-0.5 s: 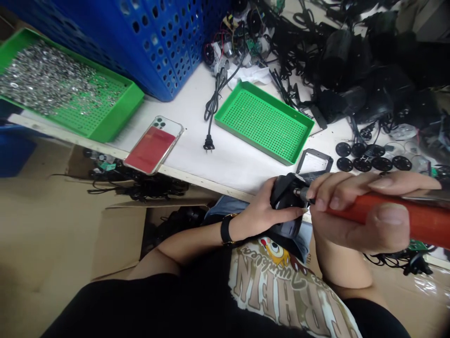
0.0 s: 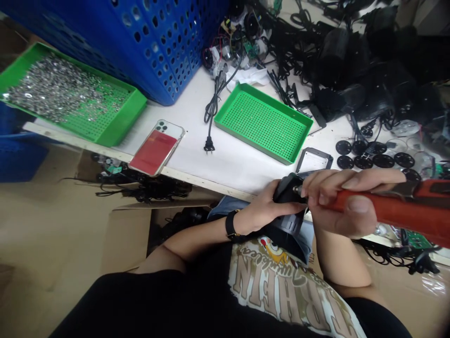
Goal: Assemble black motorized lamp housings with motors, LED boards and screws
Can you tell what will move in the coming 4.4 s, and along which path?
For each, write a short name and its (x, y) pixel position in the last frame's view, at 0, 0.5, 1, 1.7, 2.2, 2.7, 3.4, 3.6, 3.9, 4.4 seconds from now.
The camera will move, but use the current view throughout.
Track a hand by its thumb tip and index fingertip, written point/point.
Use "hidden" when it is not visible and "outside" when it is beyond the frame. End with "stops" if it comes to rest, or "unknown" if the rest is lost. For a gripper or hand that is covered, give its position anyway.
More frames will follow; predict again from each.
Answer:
black lamp housing with bracket: (290, 202) (284, 200) (283, 201) (273, 199) (270, 197) (278, 210) (292, 229) (290, 209) (296, 206) (299, 214)
orange electric screwdriver: (394, 208) (439, 218) (436, 219) (443, 214) outside outside stops
left hand: (308, 206)/(297, 189) (293, 204)/(284, 183) (294, 206)/(280, 180) (278, 203)/(274, 183) (261, 188)/(287, 185) unknown
right hand: (351, 198)/(357, 192) outside outside outside unknown

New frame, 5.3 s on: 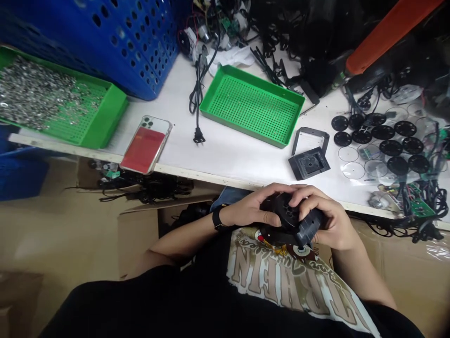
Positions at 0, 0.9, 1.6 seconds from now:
black lamp housing with bracket: (292, 216) (289, 193) (295, 188)
left hand: (281, 230)/(297, 195) (293, 226)/(290, 173) (298, 205)/(294, 172)
right hand: (297, 241)/(299, 222) (303, 186)/(297, 165) (300, 177)/(293, 154)

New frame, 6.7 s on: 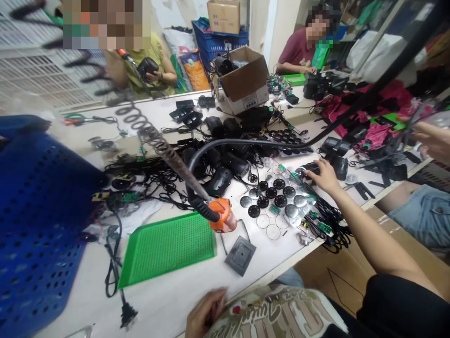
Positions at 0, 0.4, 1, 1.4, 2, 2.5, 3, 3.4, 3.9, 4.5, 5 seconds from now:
orange electric screwdriver: (223, 216) (223, 216) (223, 216) (223, 216) (223, 216) (223, 216) (223, 216) (223, 216) (223, 216) (265, 211) (261, 226)
black square fixture plate: (240, 255) (240, 255) (240, 255) (240, 255) (210, 282) (209, 299) (209, 299) (209, 299) (223, 289) (226, 291) (226, 293)
small motor wired to green board and power cord: hidden (366, 216) (305, 290) (248, 295) (247, 273) (217, 289) (224, 286) (228, 283) (231, 280) stops
left hand: (223, 297)/(227, 292) (225, 299)/(228, 292) (240, 277)/(254, 257) (242, 284)/(257, 251) (258, 291)/(254, 255) (221, 298)/(220, 280) (218, 277)/(213, 302) (240, 271)/(228, 275) (234, 288)/(227, 269) (236, 288)/(232, 267) (235, 279)/(230, 268)
right hand: (304, 172)/(311, 163) (304, 207)/(303, 187) (280, 287)/(264, 294) outside (263, 306)/(276, 315) (268, 305)/(271, 291) (271, 268)/(274, 255) (289, 298)/(289, 304) (243, 250)/(246, 222) (234, 284)/(223, 238) (246, 309)/(215, 270)

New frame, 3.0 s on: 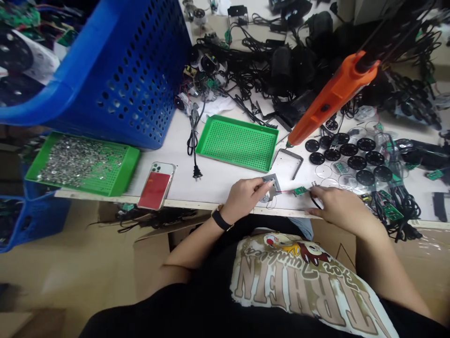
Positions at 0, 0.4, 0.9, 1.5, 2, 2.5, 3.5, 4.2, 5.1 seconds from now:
orange electric screwdriver: (332, 99) (332, 99) (332, 99) (366, 156) (332, 184) (330, 186) (334, 185) (323, 203) (301, 202)
black square fixture plate: (271, 186) (271, 186) (276, 191) (278, 194) (277, 195) (276, 194) (275, 191) stops
small motor wired to green board and power cord: (266, 193) (269, 194) (277, 192) (278, 193) (277, 192) (277, 190) stops
left hand: (273, 182)/(259, 197) (285, 191)/(271, 189) (275, 199)/(277, 183) (277, 200)/(281, 184) (279, 194)/(279, 184) (279, 194)/(281, 181) (279, 193)/(277, 181) stops
right hand: (308, 206)/(314, 200) (312, 234)/(307, 237) (310, 173)/(326, 151) (357, 173)/(331, 139) (360, 199)/(302, 165) (340, 201)/(302, 164) (290, 177)/(299, 169) (286, 187)/(298, 167) unknown

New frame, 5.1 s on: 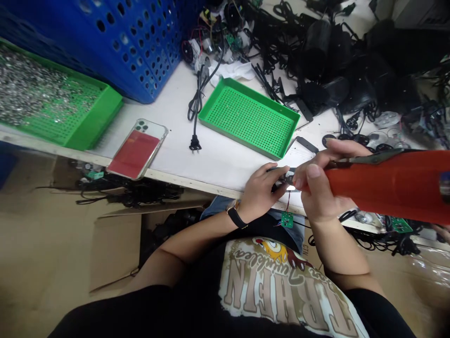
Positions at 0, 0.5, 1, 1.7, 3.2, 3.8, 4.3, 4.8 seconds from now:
orange electric screwdriver: (392, 179) (375, 178) (368, 179) (430, 211) (449, 167) (425, 165) outside outside
left hand: (286, 184)/(289, 173) (284, 184)/(289, 171) (285, 184)/(288, 172) (283, 199)/(287, 195) (283, 180)/(284, 182) (286, 182)/(293, 183) (288, 189)/(288, 188) (283, 197)/(289, 199)

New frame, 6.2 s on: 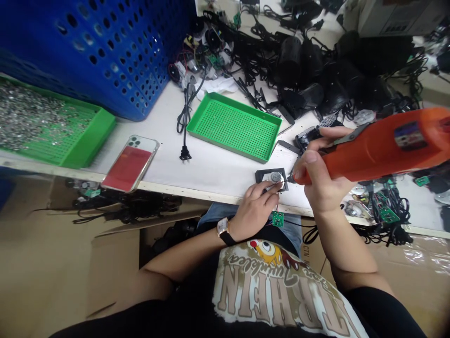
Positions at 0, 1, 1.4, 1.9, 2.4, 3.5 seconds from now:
orange electric screwdriver: (380, 148) (388, 181) (390, 187) (389, 178) (368, 138) (347, 145)
left hand: (277, 201)/(277, 200) (283, 194)/(281, 191) (281, 194)/(279, 192) (277, 191)/(276, 190) (271, 199)/(279, 198) (273, 200)/(277, 198)
right hand: (305, 154)/(322, 136) (374, 169)/(392, 144) (360, 173)/(382, 151) (336, 165)/(363, 146) (289, 166)/(312, 131) (284, 162)/(289, 157)

